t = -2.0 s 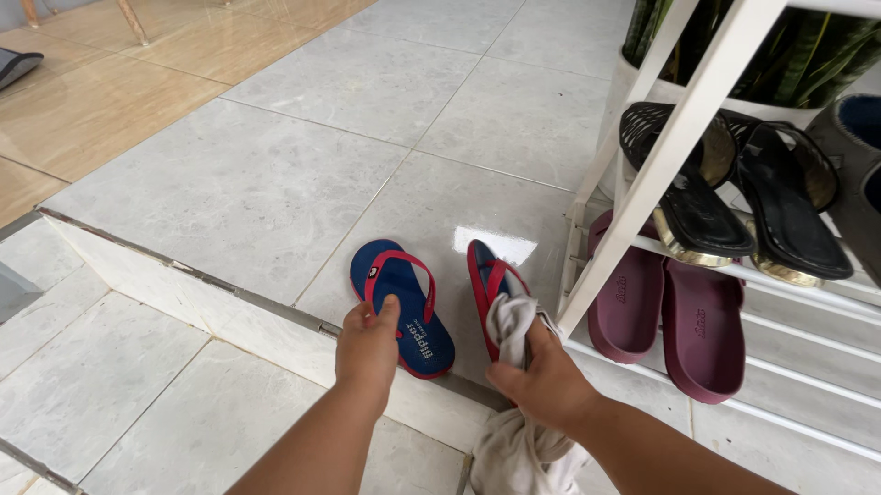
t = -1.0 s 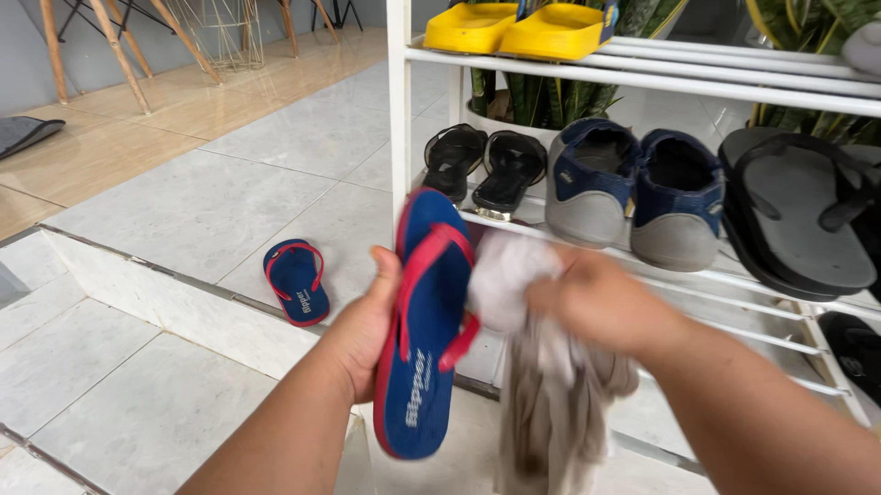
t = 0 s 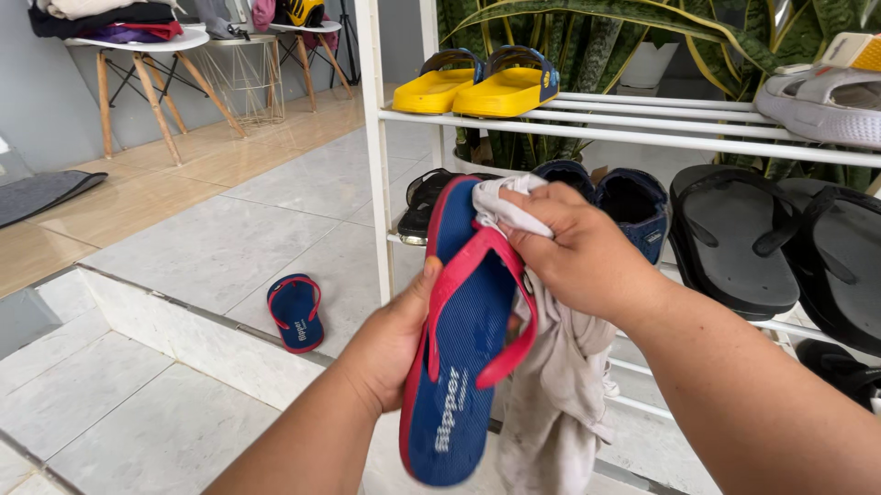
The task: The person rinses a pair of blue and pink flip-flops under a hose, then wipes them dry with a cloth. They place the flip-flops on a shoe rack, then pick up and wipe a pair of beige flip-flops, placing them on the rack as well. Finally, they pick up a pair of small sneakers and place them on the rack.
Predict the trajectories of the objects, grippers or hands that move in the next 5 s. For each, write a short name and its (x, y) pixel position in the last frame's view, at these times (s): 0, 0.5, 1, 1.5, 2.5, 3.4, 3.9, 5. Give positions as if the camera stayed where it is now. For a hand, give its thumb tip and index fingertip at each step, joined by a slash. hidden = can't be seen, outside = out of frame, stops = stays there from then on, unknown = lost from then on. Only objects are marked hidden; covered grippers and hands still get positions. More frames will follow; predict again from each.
blue flip-flop with pink strap (right foot): (461, 330) (389, 277) (356, 272) (404, 282) (359, 316) (308, 261) (306, 281) (339, 295)
light gray cloth: (553, 357) (504, 364) (476, 425) (537, 417) (426, 459) (241, 427) (277, 392) (202, 378)
left hand: (427, 255)/(496, 284) (338, 234)/(416, 236) (277, 221)/(380, 216) (338, 221)/(426, 224) (309, 270)/(388, 282) (250, 414)/(255, 426) (288, 373)/(307, 352) (317, 347)/(319, 364)
right hand: (518, 229)/(502, 208) (472, 236)/(459, 262) (455, 346)/(456, 342) (482, 310)/(470, 323) (379, 352)/(379, 349) (340, 275)/(354, 296) (295, 359)/(297, 366) (333, 349)/(362, 332)

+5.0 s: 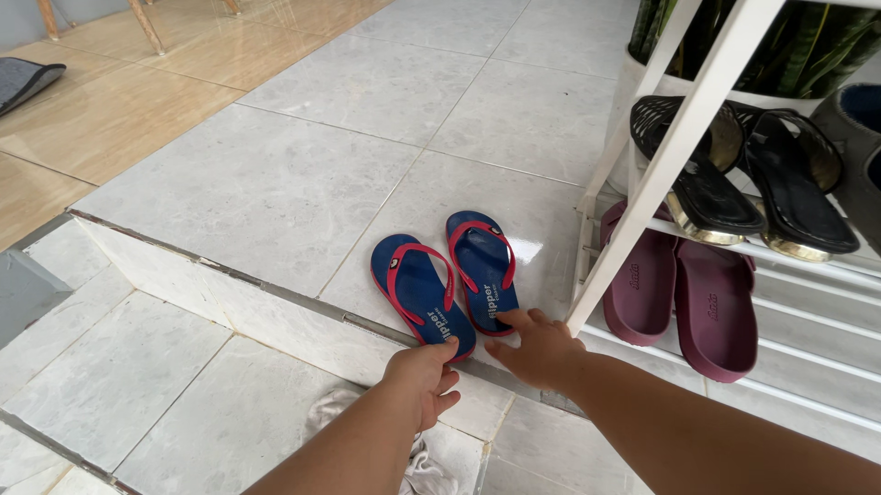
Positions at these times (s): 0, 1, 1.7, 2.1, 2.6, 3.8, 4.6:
blue flip-flop with pink strap (left foot): (421, 294) (635, 91) outside outside outside outside outside
blue flip-flop with pink strap (right foot): (482, 271) outside outside outside outside outside outside
left hand: (458, 341)/(447, 354) (612, 323)/(589, 263) outside outside outside outside outside
right hand: (486, 346)/(506, 315) (828, 321)/(826, 281) outside outside unknown

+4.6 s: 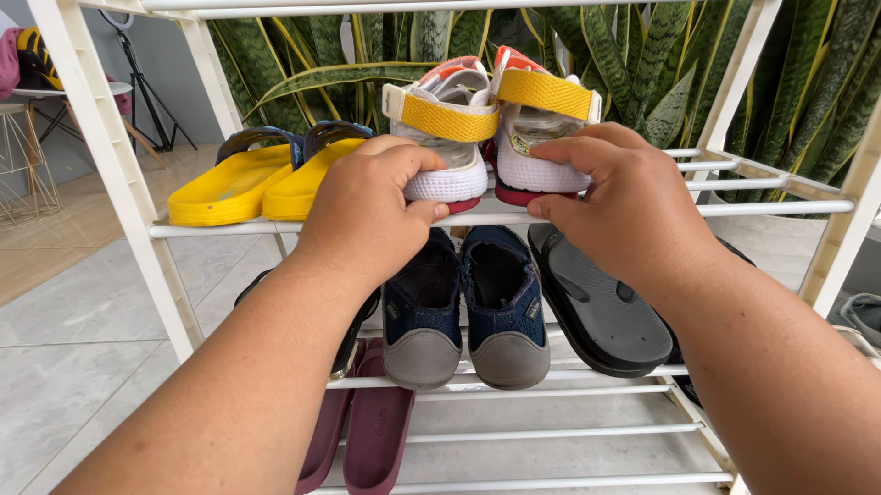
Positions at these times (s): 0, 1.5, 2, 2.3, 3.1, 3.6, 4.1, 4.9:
small white sandal with yellow strap (left foot): (440, 131) (409, 134) stops
black sneaker with white sole: (845, 432) (845, 432) (845, 432) (845, 432) (845, 432) (845, 432) (845, 432) (807, 366)
left hand: (442, 211)/(437, 170) (482, 391)/(474, 461) outside outside unknown
right hand: (534, 210)/(535, 152) (556, 410)/(538, 382) outside outside unknown

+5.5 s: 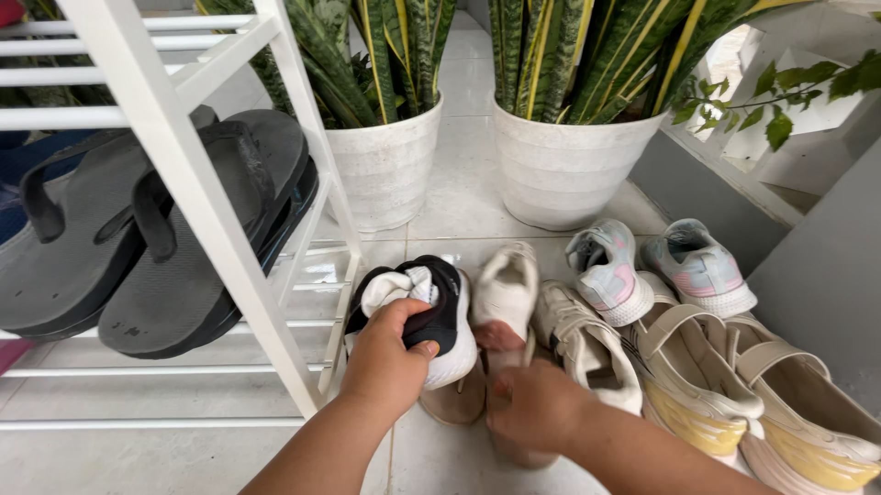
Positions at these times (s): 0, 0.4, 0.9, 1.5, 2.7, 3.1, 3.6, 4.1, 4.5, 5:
black sneaker with white sole: (429, 316) (432, 316) (435, 316) (447, 350) hidden hidden hidden hidden hidden hidden
beige flip-flop (left foot): (520, 433) (519, 430) (556, 435) (801, 445) outside outside outside outside outside outside
beige flip-flop (right foot): (457, 396) (457, 396) (448, 399) (642, 393) hidden hidden outside outside outside outside
left hand: (434, 342)/(422, 305) (433, 359)/(435, 323) (421, 346)/(415, 305) (447, 382)/(440, 367) outside outside outside outside outside outside
right hand: (496, 410)/(498, 386) (443, 446)/(452, 369) (472, 374)/(499, 364) (654, 283)/(653, 293) outside outside outside outside outside outside

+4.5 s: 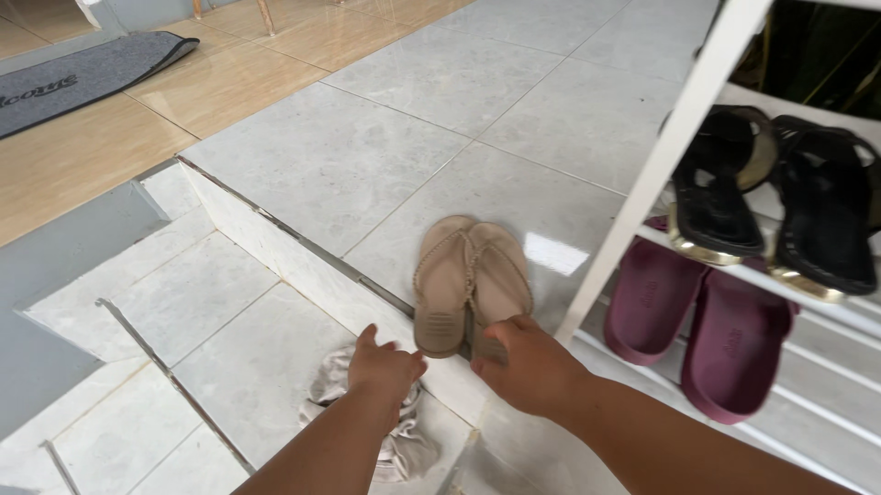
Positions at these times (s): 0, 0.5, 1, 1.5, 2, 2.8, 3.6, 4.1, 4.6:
light gray cloth: (365, 415) (365, 415) (365, 415) (365, 415) (365, 415) (365, 415) (365, 415) (364, 429) (375, 325)
beige flip-flop (left foot): (443, 282) (412, 274) (404, 263) (364, 256) (363, 248) (394, 281) (375, 296) stops
beige flip-flop (right foot): (500, 286) (459, 287) (471, 281) (404, 240) (414, 250) (453, 291) (432, 293) stops
left hand: (421, 364)/(372, 330) (450, 364)/(406, 314) (405, 288)/(393, 264) (370, 284)/(368, 259) (382, 275)/(363, 255) (413, 348)/(393, 305) (360, 453)/(348, 405) (339, 386)/(353, 379) (272, 266)/(307, 286)
right hand: (476, 367)/(491, 335) (455, 384)/(489, 331) (510, 296)/(491, 298) (435, 255)/(438, 248) (452, 240)/(447, 245) (443, 370)/(456, 354) (440, 352)/(456, 332) (403, 363)/(410, 332) (394, 177)/(363, 221)

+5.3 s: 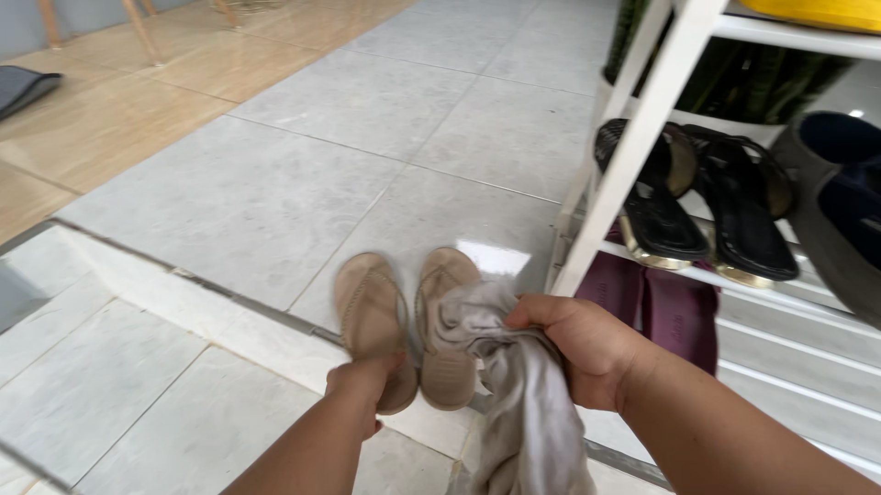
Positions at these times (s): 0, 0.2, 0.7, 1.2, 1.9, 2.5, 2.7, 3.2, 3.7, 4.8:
light gray cloth: (520, 392) (529, 373) (462, 385) (428, 323) (553, 364) (548, 392) (563, 402) (506, 362) (453, 291) (431, 330)
beige flip-flop (left foot): (373, 327) (367, 320) (353, 319) (350, 302) (346, 296) (381, 291) (381, 291) (381, 291) hidden (273, 229)
beige flip-flop (right foot): (446, 330) (446, 330) (446, 330) (446, 330) (446, 330) (464, 296) (457, 314) (413, 304) (328, 300) (473, 272)
left hand: (404, 349)/(356, 374) (384, 344)/(362, 358) (379, 343)/(372, 331) (340, 326)/(337, 306) (320, 315)/(320, 314) (497, 376)/(427, 298) (483, 371)/(410, 292) (396, 410)/(435, 326) (369, 394)/(331, 290) (296, 276)/(300, 298)
right hand: (503, 310)/(480, 327) (507, 284)/(504, 283) (354, 284)/(340, 253) (426, 171)/(418, 172) (588, 258)/(538, 281) (535, 336)/(532, 328) (543, 331)/(537, 331) (447, 259)/(454, 223) (436, 197)/(462, 116) (509, 272)/(511, 257)

